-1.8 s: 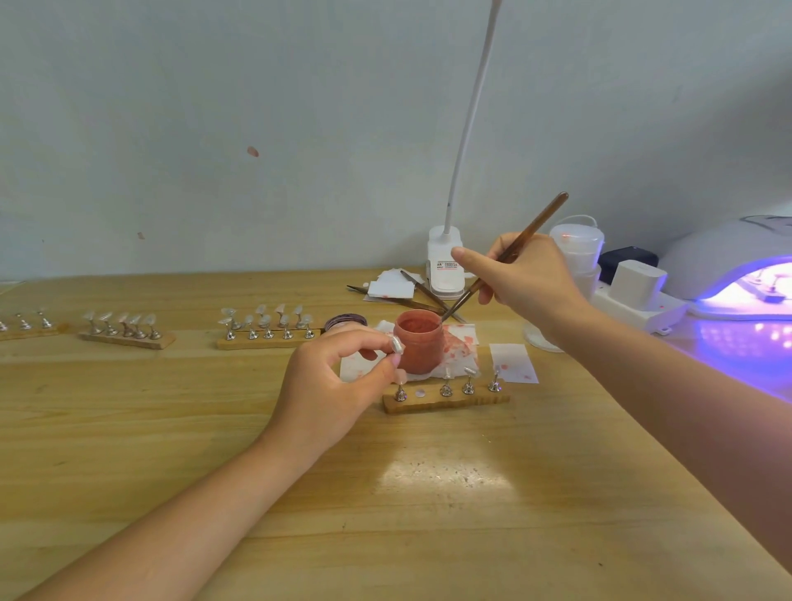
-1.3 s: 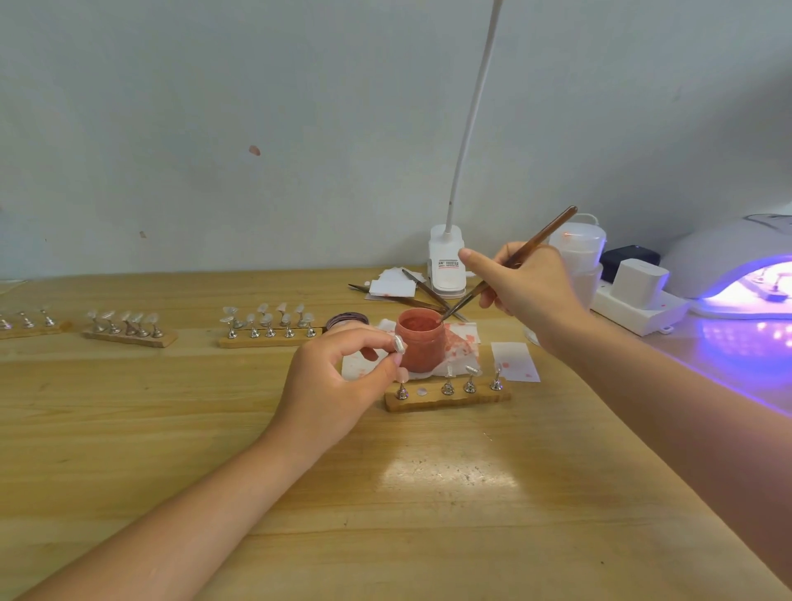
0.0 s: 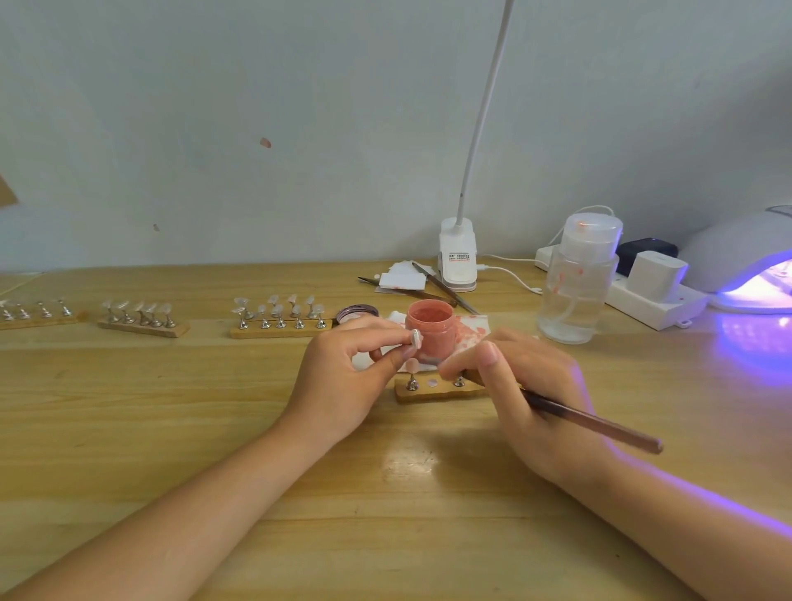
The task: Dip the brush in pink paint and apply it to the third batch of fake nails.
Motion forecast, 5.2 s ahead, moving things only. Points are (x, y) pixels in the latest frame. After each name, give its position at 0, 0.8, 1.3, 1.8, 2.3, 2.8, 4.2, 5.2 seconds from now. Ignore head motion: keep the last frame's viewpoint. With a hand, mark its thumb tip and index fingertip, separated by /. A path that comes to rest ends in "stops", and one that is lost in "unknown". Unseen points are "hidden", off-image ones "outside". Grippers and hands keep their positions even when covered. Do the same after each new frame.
brown-handled nail brush: (547, 405) (551, 396) (546, 390) (546, 387) (549, 390) (558, 394) (548, 395) (564, 389)
right hand: (466, 339)/(437, 367) (494, 328)/(448, 365) (498, 329)/(446, 357) (486, 319)/(445, 349) (491, 323)/(443, 353) (500, 330)/(447, 365) (489, 327)/(445, 358) (504, 323)/(454, 361)

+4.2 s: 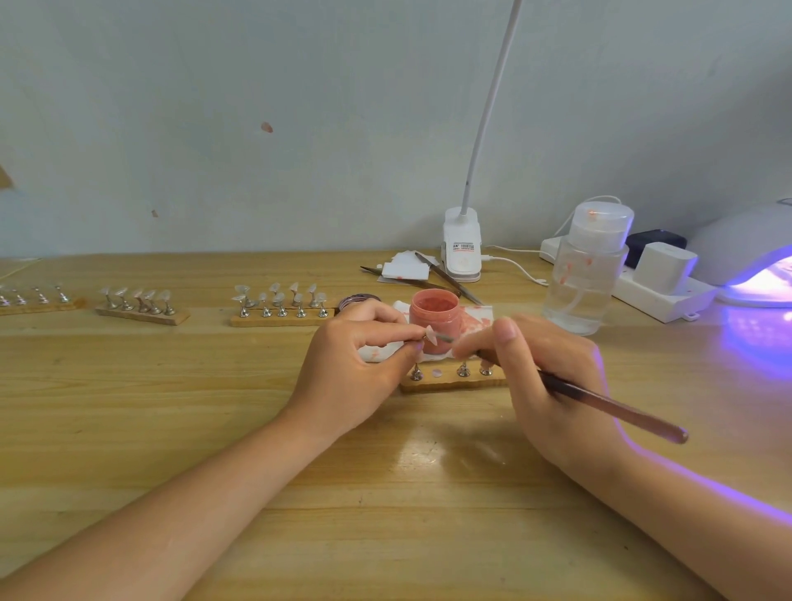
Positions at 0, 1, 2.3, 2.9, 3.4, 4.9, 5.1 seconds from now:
brown-handled nail brush: (559, 385) (577, 379) (554, 382) (563, 377) (559, 374) (499, 237) (480, 250)
fake nail on metal stand: (427, 337) (426, 336) (428, 337) (427, 337) (427, 338) (411, 323) (411, 323)
right hand: (499, 315)/(453, 347) (515, 311)/(463, 350) (503, 314)/(453, 350) (506, 311)/(453, 354) (507, 306)/(454, 345) (432, 234)/(476, 260) (418, 260)/(462, 277)

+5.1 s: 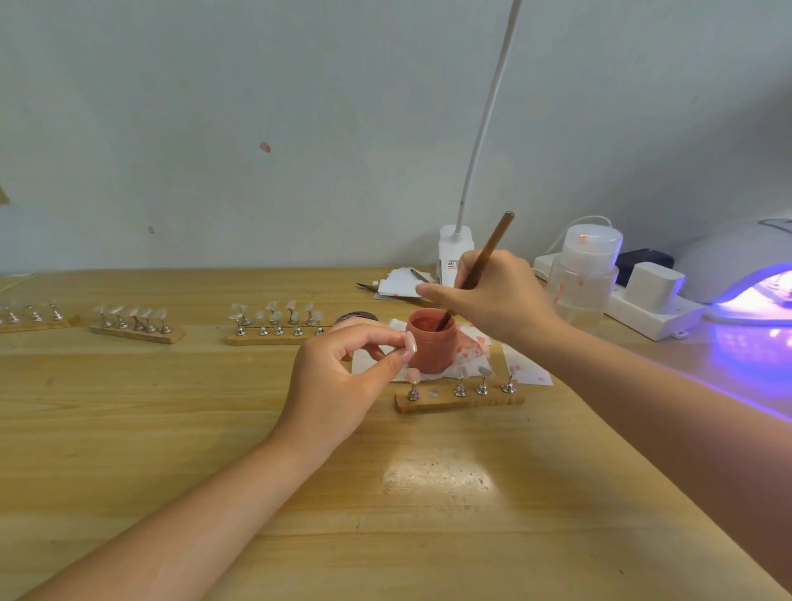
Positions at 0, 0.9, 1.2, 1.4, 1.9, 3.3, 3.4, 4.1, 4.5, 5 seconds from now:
brown-handled nail brush: (475, 271) (521, 255) (544, 245) (575, 280) (589, 410) (553, 402) (572, 405) (542, 407) (578, 409) (582, 399)
fake nail on metal stand: (408, 344) (409, 344) (410, 344) (410, 343) (416, 349) (417, 353) (418, 352) (423, 356) (422, 353) (419, 350)
left hand: (410, 352)/(421, 347) (411, 351)/(421, 348) (411, 351)/(422, 350) (415, 350)/(423, 348) (420, 352)/(426, 352) (432, 358)/(438, 352) (430, 356)/(434, 353) (419, 363)/(431, 351) (416, 363)/(429, 350) (421, 358)/(434, 347)
right hand: (414, 281)/(458, 298) (462, 246)/(503, 274) (486, 222)/(511, 263) (516, 236)/(516, 285) (523, 336)/(469, 370) (498, 338)/(448, 374) (506, 337)/(452, 380) (487, 339)/(445, 370) (504, 335)/(455, 382) (535, 318)/(482, 337)

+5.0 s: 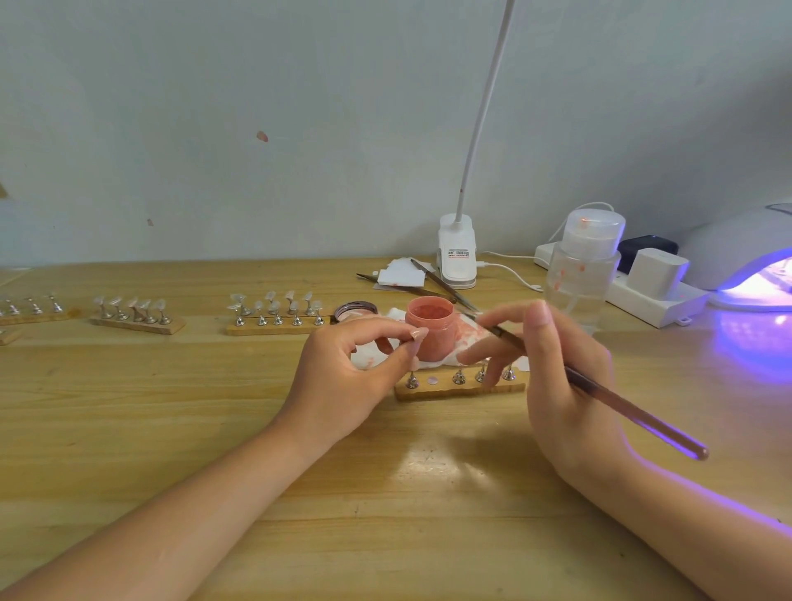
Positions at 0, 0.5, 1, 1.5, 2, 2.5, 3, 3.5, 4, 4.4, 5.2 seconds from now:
brown-handled nail brush: (582, 382) (513, 379) (510, 378) (500, 379) (506, 379) (514, 383) (519, 389) (561, 371) (505, 244) (451, 260) (521, 248)
fake nail on metal stand: (417, 336) (429, 344) (438, 347) (437, 365) (433, 372) stops
fake nail on metal stand: (459, 373) (459, 373) (459, 373) (459, 373) (459, 373) (461, 369) (455, 357) (432, 351) (410, 328) stops
left hand: (420, 344)/(432, 333) (433, 350)/(449, 339) (449, 363)/(463, 341) (450, 391)/(427, 355) (443, 393)/(422, 357) (443, 392)/(422, 358) (461, 380)/(434, 360) (434, 354)/(444, 330) (414, 341)/(430, 338) (409, 340)/(422, 336) (404, 342)/(417, 334)
right hand: (533, 300)/(480, 321) (425, 366)/(446, 330) (428, 356)/(445, 332) (420, 369)/(443, 353) (431, 372)/(450, 349) (450, 377)/(462, 355) (437, 369)/(469, 342) (501, 293)/(476, 287) (451, 226)/(452, 266) (392, 277)/(447, 290) (475, 220)/(488, 266)

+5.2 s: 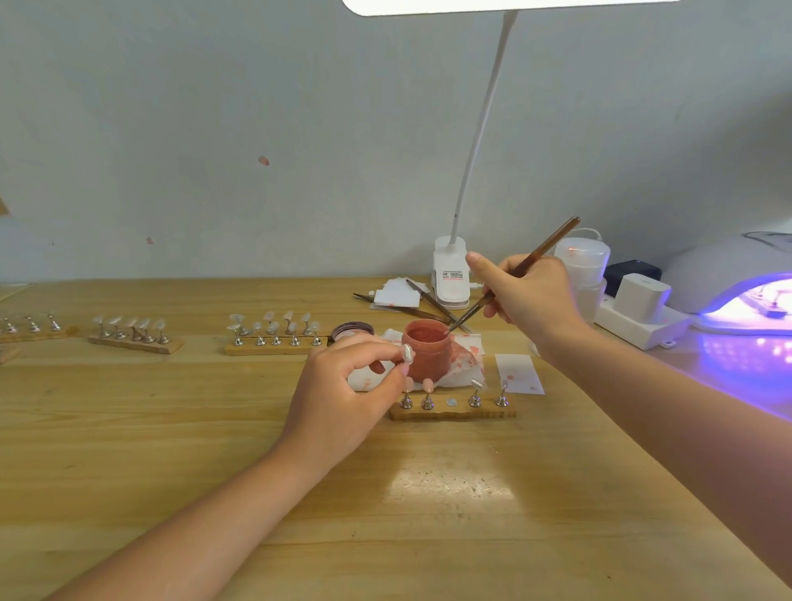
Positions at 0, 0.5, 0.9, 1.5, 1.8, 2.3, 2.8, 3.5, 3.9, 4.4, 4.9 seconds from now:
brown-handled nail brush: (512, 275) (568, 319) (550, 409) (544, 415) (538, 408) (539, 407) (539, 411) (565, 410) (567, 409) (538, 425) (535, 424)
fake nail on metal stand: (406, 356) (408, 357) (413, 361) (413, 363) (415, 363) (417, 364) (418, 367) stops
left hand: (400, 366)/(413, 358) (409, 367)/(422, 357) (408, 368)/(430, 357) (407, 370)/(428, 354) (408, 371)/(426, 350) (408, 372)/(425, 354) (409, 374)/(426, 358) (410, 372)/(427, 349) (412, 372)/(426, 350) (419, 370)/(423, 358) (409, 372)/(419, 362)
right hand: (468, 248)/(481, 292) (521, 273)/(485, 298) (486, 343)/(453, 368) (485, 348)/(447, 378) (487, 346)/(447, 376) (483, 345)/(444, 374) (479, 345)/(446, 376) (492, 340)/(454, 385) (514, 340)/(465, 380) (491, 351)/(444, 377) (477, 354)/(441, 382)

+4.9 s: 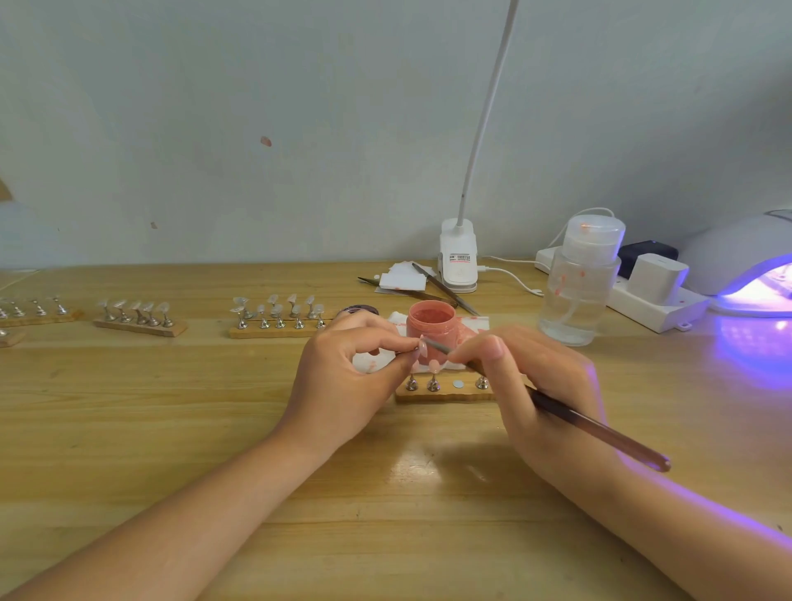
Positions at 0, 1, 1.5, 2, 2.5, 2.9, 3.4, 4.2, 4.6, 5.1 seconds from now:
brown-handled nail brush: (546, 403) (571, 393) (568, 396) (564, 396) (559, 392) (541, 392) (570, 389) (565, 381) (538, 390) (556, 394)
left hand: (415, 353)/(425, 342) (420, 351)/(425, 344) (422, 349)/(424, 346) (417, 351)/(425, 341) (414, 344)/(432, 325) (412, 345)/(426, 324) (416, 342)/(428, 321) (425, 340)/(433, 332) stops
right hand: (485, 331)/(447, 361) (507, 326)/(459, 369) (503, 328)/(455, 373) (490, 331)/(455, 382) (508, 321)/(460, 354) (486, 327)/(442, 353) (507, 318)/(454, 361) (503, 315)/(457, 367) (481, 326)/(441, 354) (488, 320)/(448, 360)

